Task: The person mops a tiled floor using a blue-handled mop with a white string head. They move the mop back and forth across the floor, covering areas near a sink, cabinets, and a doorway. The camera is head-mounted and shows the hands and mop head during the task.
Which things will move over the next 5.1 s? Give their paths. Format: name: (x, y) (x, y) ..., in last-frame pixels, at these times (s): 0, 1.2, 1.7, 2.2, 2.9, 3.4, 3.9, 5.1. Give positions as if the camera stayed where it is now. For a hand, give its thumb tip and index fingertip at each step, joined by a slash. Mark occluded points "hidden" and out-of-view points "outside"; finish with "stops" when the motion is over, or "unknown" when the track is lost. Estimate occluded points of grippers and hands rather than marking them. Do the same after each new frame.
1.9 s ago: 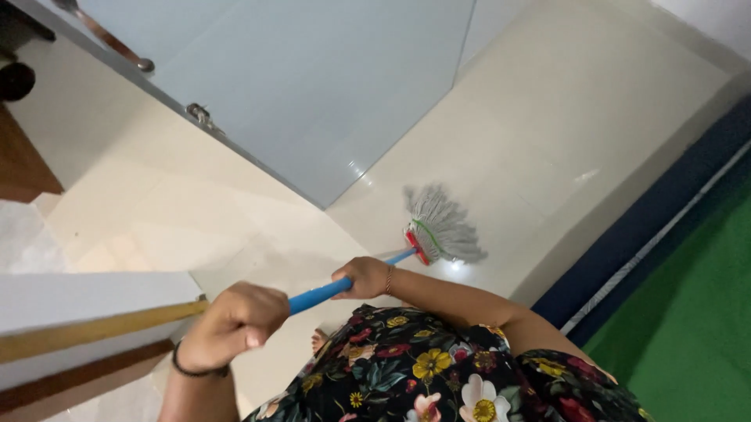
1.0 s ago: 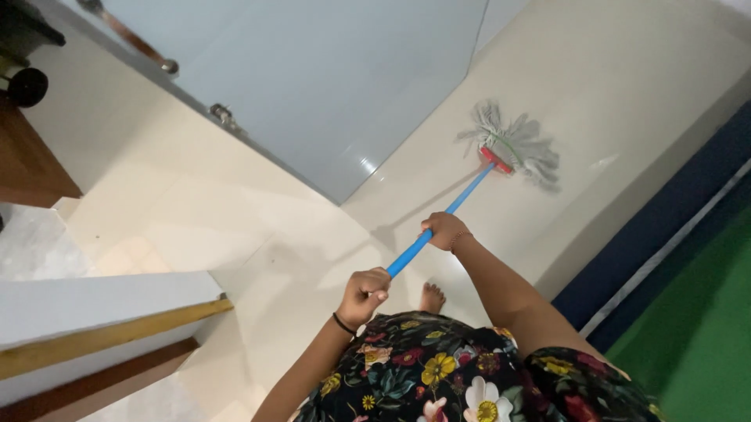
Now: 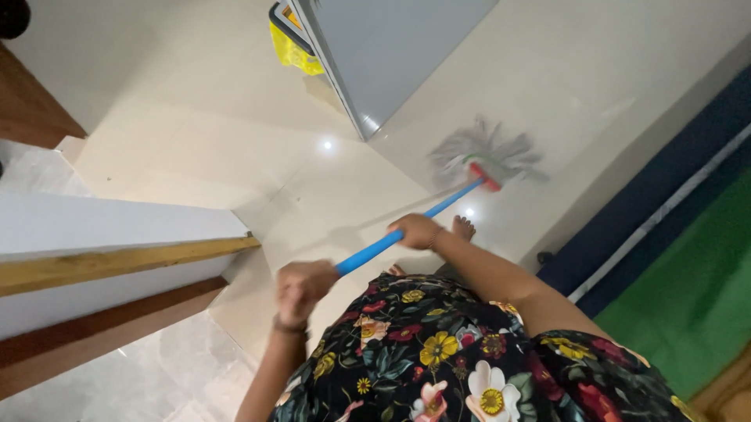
blue-handled string mop: (437, 210) (503, 154) (575, 81) (527, 101) (553, 48) (613, 106) (571, 60) (538, 116)
left hand: (299, 285)/(313, 304) (431, 232)/(411, 255) (520, 125)/(490, 149) (535, 158)/(492, 205) (568, 118)/(523, 138) (521, 93)/(514, 130) (636, 155)/(581, 163) (495, 140)/(465, 179)
right hand: (393, 239)/(399, 243) (445, 201)/(451, 205) (508, 135)/(499, 135) (460, 189)/(474, 184) (502, 118)/(500, 115) (535, 152)/(534, 147) (504, 126)/(521, 129) (464, 161)/(479, 164)

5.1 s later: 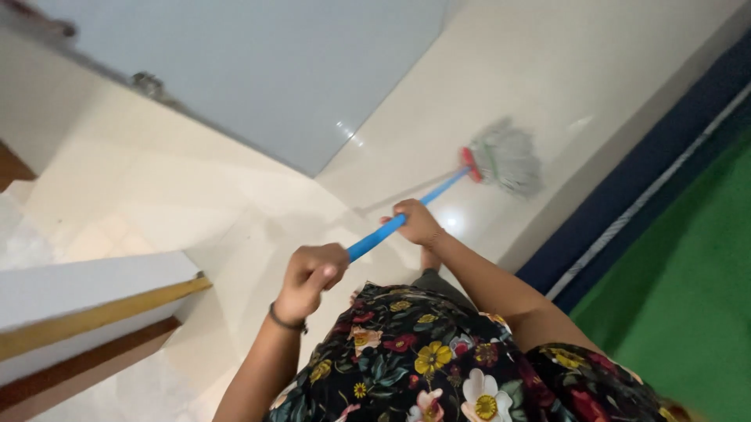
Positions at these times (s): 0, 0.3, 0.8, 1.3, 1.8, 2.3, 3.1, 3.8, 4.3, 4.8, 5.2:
blue-handled string mop: (429, 197) (304, 253) (340, 275) (341, 286) (329, 304) (403, 245) (536, 129) (446, 140) (316, 247) (386, 159) (538, 53)
left hand: (338, 263)/(322, 293) outside (159, 390)/(177, 406) (145, 394)/(158, 407) outside (307, 308)/(295, 334) (505, 173)/(484, 186) (272, 171)/(281, 210) (218, 354)/(230, 362) (277, 274)/(265, 296) (464, 118)/(448, 147)
right hand: (383, 222)/(398, 224) (278, 286)/(299, 282) (315, 290)/(330, 293) (307, 306)/(317, 299) (304, 331)/(317, 326) (374, 269)/(374, 255) (494, 230)/(495, 212) (439, 197)/(430, 171) (324, 279)/(305, 268) (353, 225)/(364, 223) (498, 112)/(492, 116)

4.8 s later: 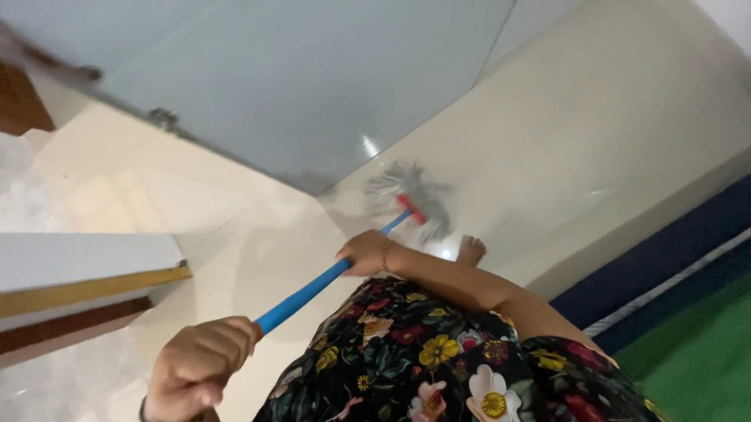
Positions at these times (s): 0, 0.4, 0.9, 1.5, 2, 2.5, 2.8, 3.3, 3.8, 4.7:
blue-handled string mop: (387, 229) (568, 148) (556, 154) (549, 124) (405, 214) (424, 229) (397, 242) (342, 300) (448, 202) (599, 66)
left hand: (222, 388)/(212, 387) (476, 211)/(453, 232) (558, 242)/(501, 268) (471, 173)/(457, 213) (351, 385)/(342, 403) (347, 373)/(338, 390) (322, 405)/(314, 417) outside (384, 311)/(368, 334) (594, 121)/(568, 139)
right hand: (341, 273)/(353, 272) (516, 187)/(510, 188) (475, 222)/(489, 224) (482, 171)/(494, 179) (376, 256)/(375, 255) (405, 260)/(400, 257) (385, 265)/(382, 262) (327, 349)/(332, 337) (426, 228)/(421, 225) (547, 128)/(549, 117)

